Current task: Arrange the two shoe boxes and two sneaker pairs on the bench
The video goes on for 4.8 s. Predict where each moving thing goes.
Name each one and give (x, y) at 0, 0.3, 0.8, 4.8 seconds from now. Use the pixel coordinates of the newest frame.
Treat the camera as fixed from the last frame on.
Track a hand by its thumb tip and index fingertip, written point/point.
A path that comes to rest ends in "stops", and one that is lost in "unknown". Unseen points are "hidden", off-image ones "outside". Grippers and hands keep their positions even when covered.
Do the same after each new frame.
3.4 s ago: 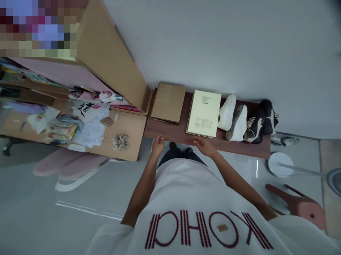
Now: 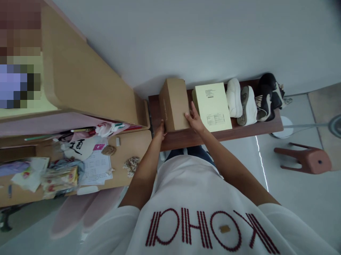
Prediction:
brown cardboard shoe box: (174, 106) (173, 103) (168, 108) (167, 108)
right hand: (184, 112)/(188, 102) (189, 110)/(190, 104) (178, 120)/(181, 111) (230, 111)/(227, 104)

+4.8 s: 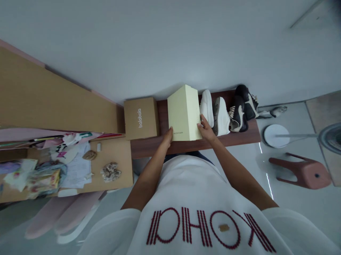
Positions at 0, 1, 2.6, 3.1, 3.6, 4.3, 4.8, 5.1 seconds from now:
pale yellow shoe box: (184, 114) (177, 117) (173, 114) stops
white sneaker: (207, 108) (207, 108) hidden (205, 108) (197, 109) (195, 109) (196, 107) (196, 110)
white sneaker: (221, 116) (221, 116) (219, 117) (218, 116) (213, 108) stops
left hand: (173, 126)/(175, 128) (169, 133)/(163, 128) unknown
right hand: (197, 123)/(200, 115) (189, 127)/(187, 120) (220, 133)/(224, 130) (218, 132)/(223, 133) (212, 127)/(213, 128) (210, 124)/(210, 125) (223, 119)/(220, 118) (249, 118)/(252, 111)

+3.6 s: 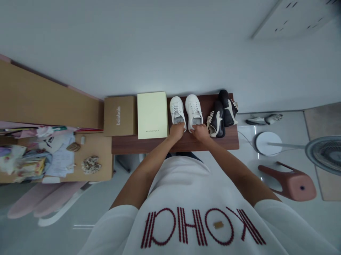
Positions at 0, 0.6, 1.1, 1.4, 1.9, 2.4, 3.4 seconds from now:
black sneaker with cream laces: (216, 120) (216, 120) (216, 120) (216, 119) (212, 118) (210, 112) (211, 109)
left hand: (188, 130)/(186, 129) (182, 128)/(183, 127) (190, 126)/(188, 122) (209, 136)/(209, 133) (215, 138)/(212, 136) (214, 130)/(214, 127) (217, 122)/(216, 124)
right hand: (190, 131)/(191, 132) (189, 127)/(190, 128) (198, 124)/(198, 122) (227, 125)/(232, 118) (222, 128)/(226, 124) (225, 130)/(225, 127) (225, 125)/(223, 124)

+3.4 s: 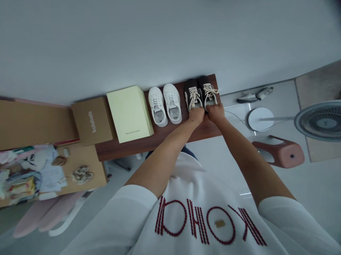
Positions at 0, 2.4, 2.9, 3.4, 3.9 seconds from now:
brown cardboard shoe box: (93, 121) (79, 128) (91, 121) (95, 121) (95, 121)
left hand: (200, 111)/(201, 112) (62, 157)/(71, 139) (86, 141)/(89, 138) (123, 136)/(132, 134) (122, 154)/(123, 138)
right hand: (210, 112)/(208, 111) (89, 134)/(104, 129) (96, 141)/(106, 130) (141, 127)/(149, 125) (140, 127)/(142, 129)

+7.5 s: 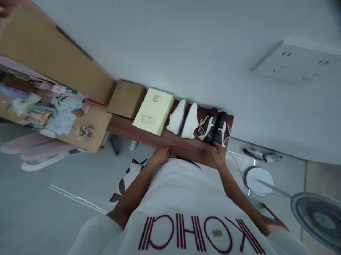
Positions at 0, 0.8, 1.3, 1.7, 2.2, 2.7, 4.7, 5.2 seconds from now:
brown cardboard shoe box: (127, 99) (127, 99) (127, 99) (127, 99) (126, 100) (128, 101) (110, 96) (116, 99)
left hand: (168, 155)/(170, 152) (111, 131)/(117, 128) (101, 116)/(106, 112) (99, 116)/(104, 112) (111, 111)/(113, 108) (115, 107)/(116, 105) (102, 104)/(110, 102) (103, 102)/(115, 107)
right hand: (212, 148)/(213, 143) (130, 138)/(131, 134) (120, 130)/(125, 125) (127, 127)/(135, 124) (127, 114)/(138, 113) (130, 113)/(143, 112) (106, 105)/(121, 105) unknown

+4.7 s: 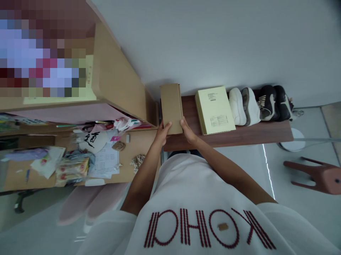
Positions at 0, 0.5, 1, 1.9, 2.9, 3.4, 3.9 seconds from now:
brown cardboard shoe box: (172, 109) (173, 111) (182, 109) (176, 110) stops
left hand: (171, 121)/(169, 117) (165, 119)/(171, 121) (172, 118)/(174, 120) (168, 121)/(161, 116) (206, 123)/(196, 115) (207, 119)/(204, 120) (201, 119)/(199, 119)

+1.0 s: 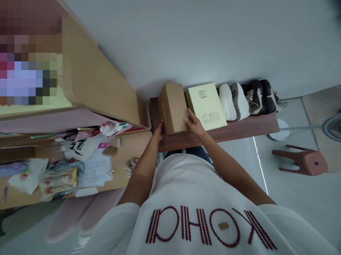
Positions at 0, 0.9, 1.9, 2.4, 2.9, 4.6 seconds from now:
left hand: (163, 118)/(166, 120) (160, 122)/(152, 117) (198, 121)/(188, 114) (199, 117)/(196, 118) (193, 118)/(192, 117) (191, 122)/(191, 124)
right hand: (183, 118)/(187, 108) (175, 118)/(177, 117) (217, 113)/(219, 108) (213, 115)/(215, 111) (213, 114)/(212, 115) (221, 114)/(216, 108)

